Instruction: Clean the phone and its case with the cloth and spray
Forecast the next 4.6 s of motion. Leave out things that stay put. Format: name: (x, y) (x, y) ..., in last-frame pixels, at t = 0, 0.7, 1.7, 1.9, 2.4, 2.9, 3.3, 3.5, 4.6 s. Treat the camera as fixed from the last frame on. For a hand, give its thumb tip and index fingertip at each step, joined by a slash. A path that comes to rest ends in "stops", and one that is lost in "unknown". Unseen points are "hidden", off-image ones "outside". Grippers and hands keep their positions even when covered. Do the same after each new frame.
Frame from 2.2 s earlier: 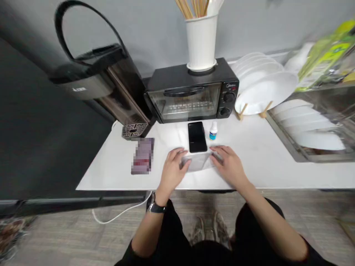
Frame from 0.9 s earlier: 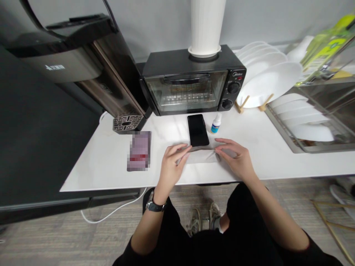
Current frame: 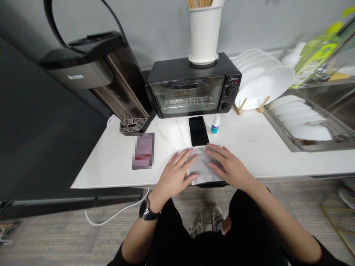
small white and blue spray bottle: (215, 125) (215, 130) (271, 221) (254, 203) (212, 159) (214, 160) (213, 158) (213, 158) (216, 157)
left hand: (199, 176)/(200, 157) (194, 172)/(196, 152) (169, 164)/(165, 177) (174, 149)/(170, 161) (176, 151)/(169, 163) stops
right hand: (210, 165)/(204, 151) (212, 133)/(211, 127) (272, 202)/(260, 211) (253, 191)/(240, 176) (209, 162)/(196, 148) (211, 161)/(203, 157) (210, 161)/(199, 154) (211, 160)/(202, 156) (214, 160)/(205, 155)

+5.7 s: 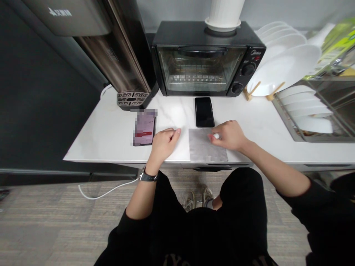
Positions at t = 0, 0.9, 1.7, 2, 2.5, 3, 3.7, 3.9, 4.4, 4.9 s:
small white and blue spray bottle: (217, 136) (223, 132) (220, 137) (219, 137) (222, 133) (231, 163) (246, 115) (238, 107) (233, 96) (231, 97)
left hand: (180, 130)/(170, 142) (180, 130)/(170, 142) (180, 130)/(170, 142) (180, 130)/(171, 143) (180, 130)/(174, 141) (230, 163)/(221, 162) (206, 117)/(198, 109) (209, 112)/(195, 109) (210, 115)/(198, 108) (205, 116)/(199, 103)
right hand: (207, 135)/(215, 140) (213, 128)/(225, 138) (211, 136)/(221, 141) (210, 137)/(219, 141) (212, 133)/(218, 138) (221, 174)/(222, 165) (236, 107)/(237, 119) (228, 100)/(230, 110) (223, 91)/(224, 101) (235, 111)/(236, 111)

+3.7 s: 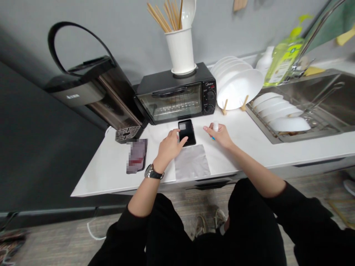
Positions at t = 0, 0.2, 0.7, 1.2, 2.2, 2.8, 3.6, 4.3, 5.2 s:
small white and blue spray bottle: (215, 131) (208, 125) (205, 116) stops
black smartphone: (187, 132) (186, 132) (187, 132) (188, 128) (185, 131) (186, 131) (191, 130) (183, 125) (183, 124)
left hand: (186, 138)/(180, 132) (189, 132)/(179, 131) (191, 135)/(182, 130) (189, 136)/(183, 126) (183, 141)/(182, 124) (184, 140)/(183, 124) (189, 140)/(186, 121) (184, 135)/(181, 114) (185, 134)/(179, 112)
right hand: (204, 127)/(212, 134) (198, 122)/(205, 128) (196, 114)/(201, 120) (208, 129)/(209, 128) (190, 119)/(193, 129) (193, 118)/(195, 125) unknown

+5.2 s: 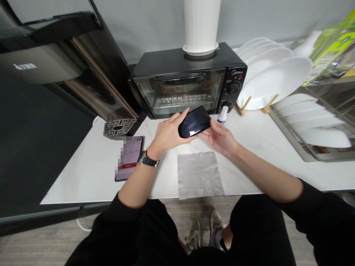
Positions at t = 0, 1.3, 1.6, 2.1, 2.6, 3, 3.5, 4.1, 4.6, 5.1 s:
left hand: (194, 137)/(189, 108) (199, 140)/(195, 108) (198, 139)/(195, 110) (197, 139)/(193, 112) stops
right hand: (208, 120)/(202, 120) (209, 118)/(198, 119) (209, 118)/(200, 120) (209, 118)/(199, 120) (209, 118)/(199, 121) (209, 118)/(199, 121) (209, 122)/(204, 107) (203, 132)/(202, 110) stops

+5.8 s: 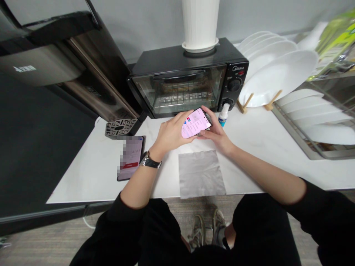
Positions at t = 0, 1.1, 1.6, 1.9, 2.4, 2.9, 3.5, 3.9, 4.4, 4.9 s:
black smartphone: (194, 124) (194, 124) (194, 123) (194, 123) (190, 118) (188, 118) (191, 129) (190, 133) (188, 136) (190, 134)
translucent black-edged phone case: hidden hidden hidden (200, 130) (198, 128) (207, 154) (234, 170) (233, 168) (229, 166) (228, 165)
left hand: (194, 136)/(193, 111) (197, 135)/(195, 111) (199, 138)/(196, 111) (198, 137)/(196, 110) (198, 134)/(191, 104) (193, 132)/(188, 105) (191, 140)/(195, 119) (192, 143)/(197, 123) (190, 136)/(196, 124) (191, 144)/(197, 121)
right hand: (198, 133)/(202, 106) (210, 118)/(203, 108) (212, 117)/(204, 107) (213, 118)/(204, 109) (215, 115)/(208, 109) (215, 117)/(205, 124) (206, 135)/(203, 145) (208, 133)/(204, 143) (208, 130)/(203, 140) (208, 131)/(203, 140)

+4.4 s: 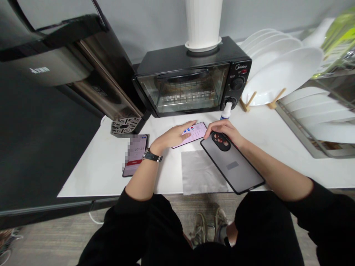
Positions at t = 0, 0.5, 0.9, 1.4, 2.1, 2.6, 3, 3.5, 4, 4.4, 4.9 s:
grey cleaning cloth: (204, 172) (204, 172) (204, 172) (204, 172) (218, 179) (250, 175) (216, 161) (214, 163) (203, 164) (184, 173) (196, 180)
translucent black-edged phone case: (231, 163) (230, 162) (222, 163) (186, 174) (187, 171) (204, 168) (202, 169) (203, 170) (198, 173) (205, 168) (205, 168)
left hand: (192, 134)/(198, 122) (193, 142)/(200, 119) (183, 122)/(181, 106) (189, 191)/(171, 163) (181, 184)/(177, 158) (199, 186)/(194, 153) (197, 185)/(190, 154) (194, 186)/(189, 153) stops
right hand: (210, 128)/(206, 138) (210, 128)/(205, 138) (209, 129)/(203, 136) (199, 145)/(193, 142) (229, 166)/(230, 166) (258, 161)/(262, 162) (218, 159)/(213, 156) (221, 159)/(211, 160) (208, 163)/(200, 164) (188, 174)/(183, 177) (204, 180)/(199, 185)

